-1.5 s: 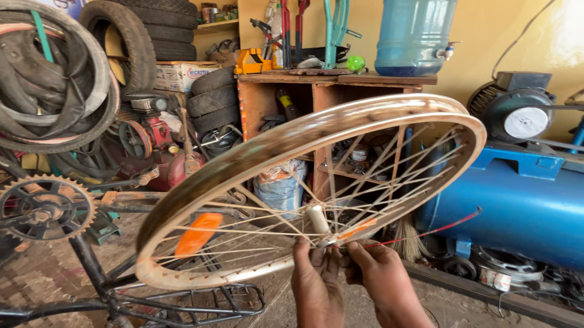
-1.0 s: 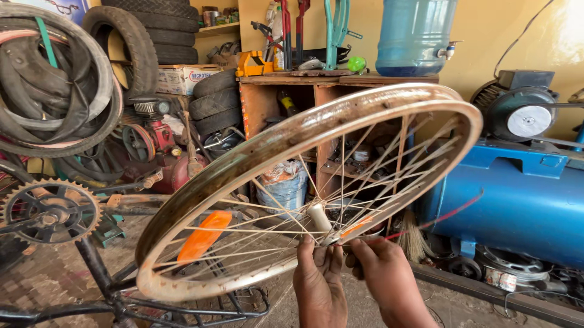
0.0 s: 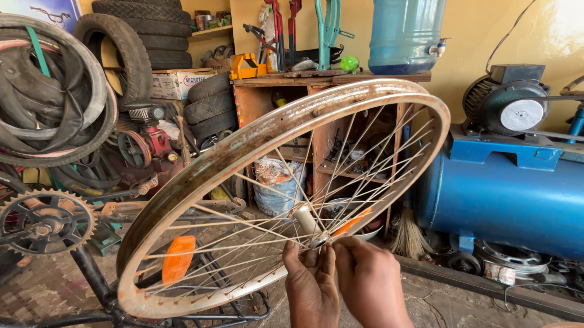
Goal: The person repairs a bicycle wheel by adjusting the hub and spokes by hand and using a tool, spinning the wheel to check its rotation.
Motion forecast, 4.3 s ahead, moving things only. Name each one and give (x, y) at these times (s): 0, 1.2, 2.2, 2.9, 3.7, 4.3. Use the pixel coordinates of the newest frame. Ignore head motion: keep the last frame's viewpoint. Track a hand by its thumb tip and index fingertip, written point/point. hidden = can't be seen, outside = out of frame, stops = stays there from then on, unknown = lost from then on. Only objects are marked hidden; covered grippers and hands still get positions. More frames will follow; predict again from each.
spoked bicycle wheel with orange reflectors: (297, 205) (307, 202) (302, 203) (289, 207) (325, 202) (517, 260)
thin red wire: hidden (425, 233) (428, 236) (450, 237) hidden hidden
left hand: (288, 242)/(306, 240) (281, 246)/(324, 253) (281, 250)/(326, 253) (276, 245)/(313, 241) (308, 238)/(335, 230) (475, 272)/(524, 289)
right hand: (339, 249)/(340, 245) (341, 247)/(334, 259) (340, 247)/(336, 254) (363, 244)/(361, 257) (469, 232)/(467, 237) outside

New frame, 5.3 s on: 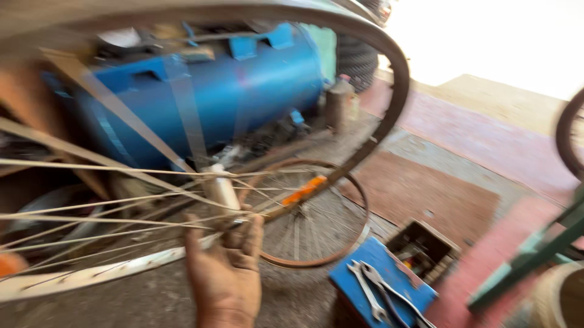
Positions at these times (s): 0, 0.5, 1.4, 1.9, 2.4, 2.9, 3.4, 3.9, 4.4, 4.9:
spoked bicycle wheel with orange reflectors: (210, 178) (156, 158) outside outside outside outside outside outside outside outside
screwdriver with dark blue handle: hidden hidden (26, 256) (43, 260) (44, 270) (36, 236) (51, 220) (21, 225) (16, 232) (6, 233)
left hand: (184, 218)/(226, 208) (122, 225)/(166, 202) outside/(7, 270) outside outside outside (5, 256)/outside outside outside outside

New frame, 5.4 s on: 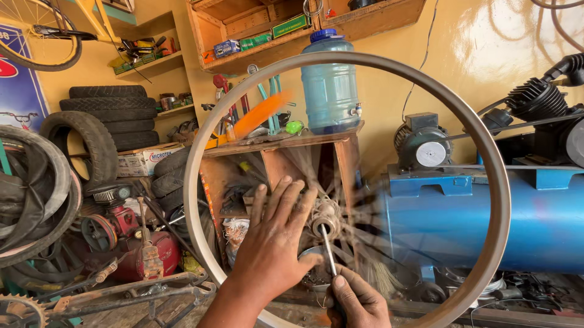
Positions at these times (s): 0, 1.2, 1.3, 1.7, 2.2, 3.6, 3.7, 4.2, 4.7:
spoked bicycle wheel with orange reflectors: (333, 205) (301, 210) (292, 214) (274, 265) (277, 275) (289, 263) (291, 262) (290, 259) (297, 257)
screwdriver with dark blue handle: (334, 272) (334, 274) (334, 275) (342, 302) (352, 322) (365, 298) (363, 298) (336, 303) (334, 310)
left hand: (321, 258)/(306, 187) (317, 257)/(297, 217) (315, 253)/(294, 227) (292, 280)/(279, 277) (309, 277)/(274, 275) (292, 285)/(288, 278) (289, 284)/(287, 278) (296, 285)/(291, 274) (305, 285)/(306, 282)
right hand: (339, 273)/(331, 267) (340, 277)/(332, 270) (338, 278)/(331, 271) (342, 313)/(345, 300) outside/(352, 307) (368, 311)/(368, 289) (370, 307)/(361, 289) (340, 320)/(322, 293) (324, 322)/(325, 281)

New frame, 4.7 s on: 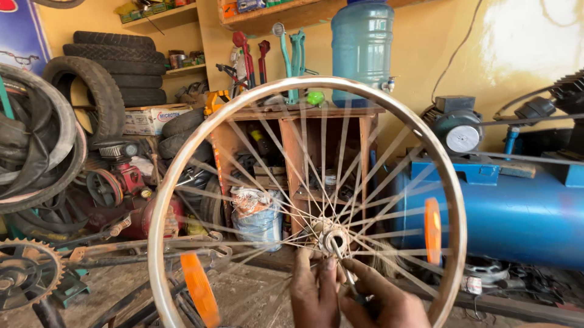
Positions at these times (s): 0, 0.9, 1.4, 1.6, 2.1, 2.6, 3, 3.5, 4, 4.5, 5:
spoked bicycle wheel with orange reflectors: (319, 230) (313, 229) (306, 226) (309, 226) (312, 231) (316, 230) (314, 229) (321, 231) (332, 229) (338, 230) (358, 224)
screwdriver with dark blue handle: (356, 284) (371, 257) (374, 268) (377, 251) (412, 235) (398, 217) (389, 250) (408, 245) (358, 261) (364, 254) (375, 249)
left hand: (327, 258)/(327, 255) (336, 266)/(328, 243) (323, 261)/(320, 248) (328, 264)/(320, 248) (329, 268)/(322, 253) (332, 266)/(327, 249) (331, 265)/(325, 251) (335, 264)/(327, 248) (350, 266)/(344, 251) (316, 280)/(312, 247) (337, 281)/(329, 258)
right hand: (345, 295)/(347, 255) (393, 284)/(391, 278) (383, 271)/(360, 253) (406, 259)/(378, 248) (396, 260)/(385, 250) (391, 255)/(387, 249) (392, 263)/(407, 255) (376, 264)/(390, 262) (357, 264)/(350, 273) (362, 254)/(356, 269) (373, 250)/(363, 268)

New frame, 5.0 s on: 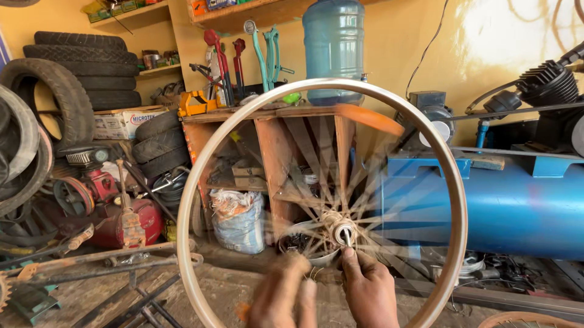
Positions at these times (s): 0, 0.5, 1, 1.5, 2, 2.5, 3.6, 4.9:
spoked bicycle wheel with orange reflectors: (332, 223) (324, 219) (305, 235) (280, 260) (289, 242) (294, 253) (290, 246) (278, 233)
screwdriver with dark blue handle: (349, 248) (342, 248) (326, 265) (422, 231) (411, 241) (354, 267) (325, 291) (361, 251)
left hand: (308, 284)/(300, 261) (315, 289)/(287, 258) (313, 287)/(274, 223) (298, 280)/(253, 244) (275, 254)/(271, 241) (273, 265)/(300, 269) (298, 280)/(279, 262) (293, 274)/(281, 261)
right hand: (347, 249)/(338, 268) (338, 249)/(329, 271) (322, 267)/(324, 275) (408, 233)/(411, 240) (397, 245)/(392, 245) (328, 277)/(335, 281) (314, 286)/(316, 264) (334, 273)/(324, 258)

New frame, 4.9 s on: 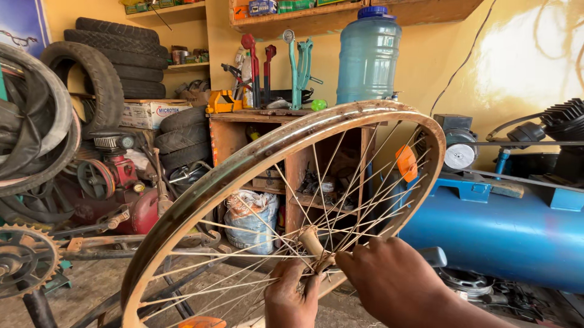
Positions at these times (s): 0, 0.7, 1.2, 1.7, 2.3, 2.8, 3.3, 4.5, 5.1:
spoked bicycle wheel with orange reflectors: (306, 235) (301, 236) (315, 240) (321, 236) (335, 225) (343, 231) (349, 231) (310, 233) (287, 234)
screwdriver with dark blue handle: (392, 260) (343, 279) (322, 283) (323, 271) (334, 259) (335, 261) (331, 263) (318, 271) (342, 282)
left hand: (317, 276)/(308, 262) (311, 279)/(304, 260) (312, 285)/(303, 257) (304, 248)/(298, 220) (301, 289)/(293, 266) (301, 288)/(292, 259) (307, 245)/(313, 206) (306, 271)/(289, 240) (302, 272)/(283, 250)
right hand: (364, 278)/(354, 263) (339, 287)/(345, 299) (324, 285)/(317, 300) (325, 274)/(317, 285) (334, 262)/(327, 271) (336, 263)/(328, 272) (331, 265)/(325, 272) (318, 278)/(312, 286) (338, 284)/(338, 260)

